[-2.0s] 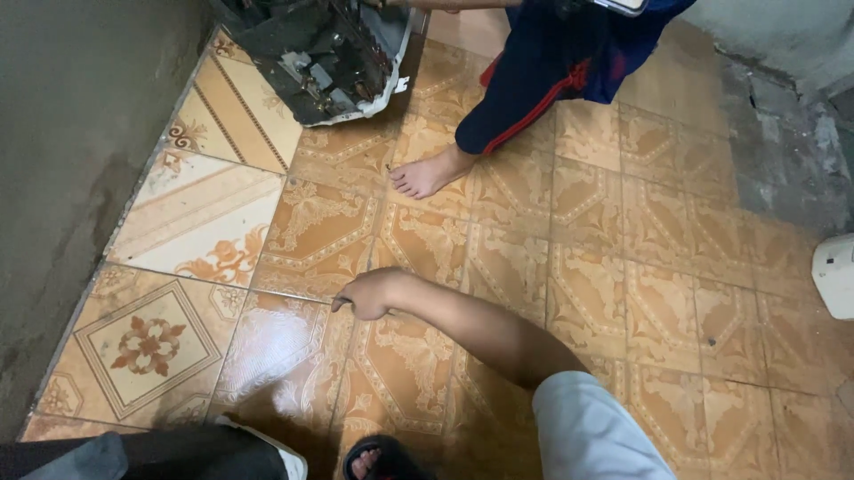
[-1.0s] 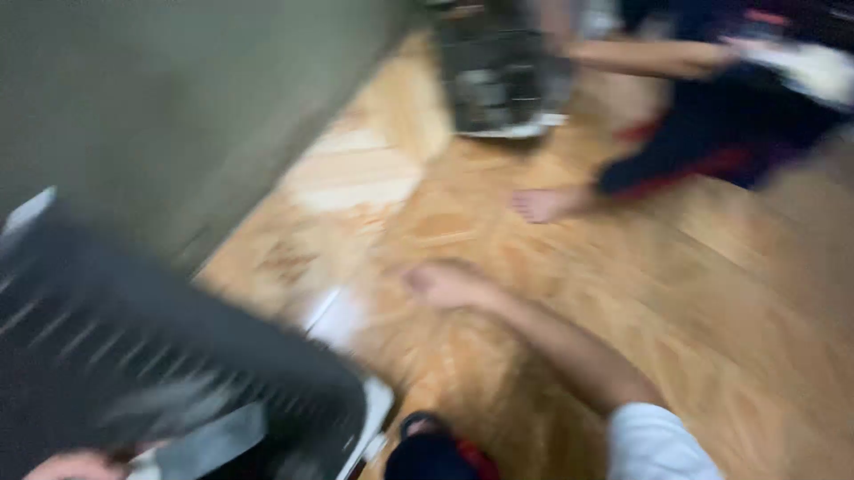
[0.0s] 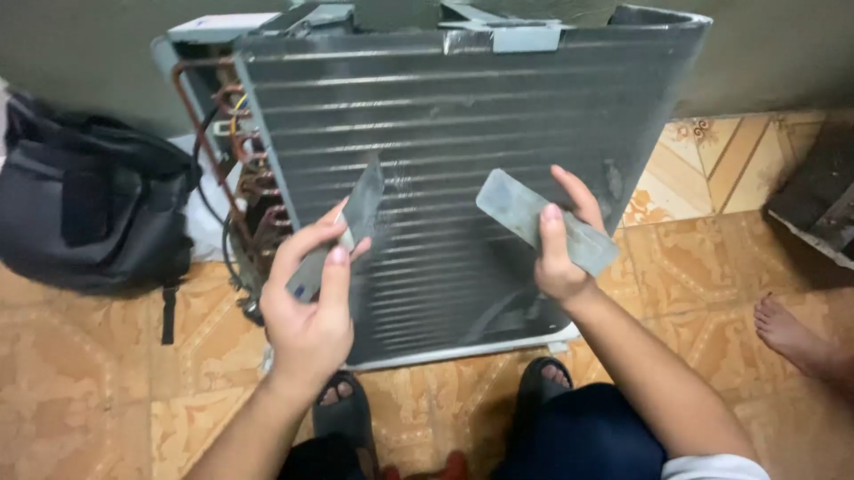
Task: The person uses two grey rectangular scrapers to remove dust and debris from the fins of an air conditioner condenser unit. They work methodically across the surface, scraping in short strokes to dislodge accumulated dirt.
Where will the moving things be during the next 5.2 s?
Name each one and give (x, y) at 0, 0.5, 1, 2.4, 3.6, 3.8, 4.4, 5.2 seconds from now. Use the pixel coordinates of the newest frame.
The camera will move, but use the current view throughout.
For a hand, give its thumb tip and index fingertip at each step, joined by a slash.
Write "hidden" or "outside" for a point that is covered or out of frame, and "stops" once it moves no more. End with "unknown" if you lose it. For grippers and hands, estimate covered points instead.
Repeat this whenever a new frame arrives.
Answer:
grey scraper with white band and blue mark: (342, 235) (263, 233) (218, 247) (212, 307) (221, 300) (219, 299) (198, 299) (229, 304)
plain grey rectangular scraper: (547, 223) (409, 203) (361, 181) (310, 249) (297, 262) (302, 258) (310, 235) (291, 262)
left hand: (342, 253)/(340, 231) (263, 243)/(262, 216) (215, 260)/(198, 229) (219, 316)/(209, 292) (229, 307)/(228, 289) (225, 311)/(226, 292) (212, 312)/(198, 291) (235, 313)/(232, 293)
right hand: (551, 212)/(560, 174) (402, 190)/(387, 159) (352, 168)/(338, 127) (303, 246)/(280, 220) (290, 260)/(266, 246) (293, 253)/(269, 240) (302, 230)/(286, 199) (281, 259)/(256, 245)

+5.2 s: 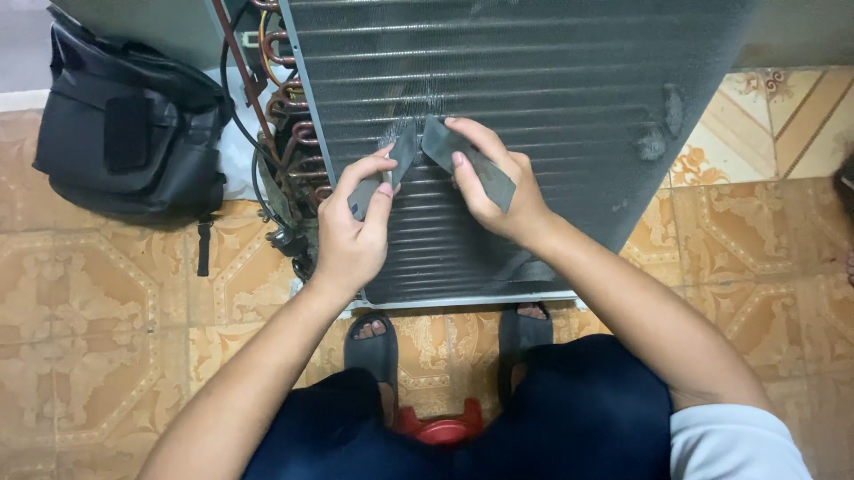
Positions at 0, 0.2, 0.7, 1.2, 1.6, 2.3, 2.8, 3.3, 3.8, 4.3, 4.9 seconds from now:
grey scraper with white band and blue mark: (384, 173) (383, 170) (385, 169) (364, 152) (384, 161) (382, 161) (391, 163) stops
plain grey rectangular scraper: (468, 163) (464, 164) (454, 166) (473, 162) (464, 161) (459, 162) (455, 171) stops
left hand: (385, 185)/(394, 163) (386, 182)/(395, 160) (387, 180)/(397, 161) (363, 166)/(370, 140) (382, 176)/(392, 152) (379, 175)/(389, 151) (386, 177)/(399, 154) stops
right hand: (460, 153)/(445, 122) (457, 155)/(442, 124) (446, 160)/(429, 134) (467, 158)/(453, 130) (454, 159)/(442, 132) (450, 162)/(438, 134) (444, 165)/(430, 134) (444, 167)/(428, 138) (444, 165)/(427, 139) stops

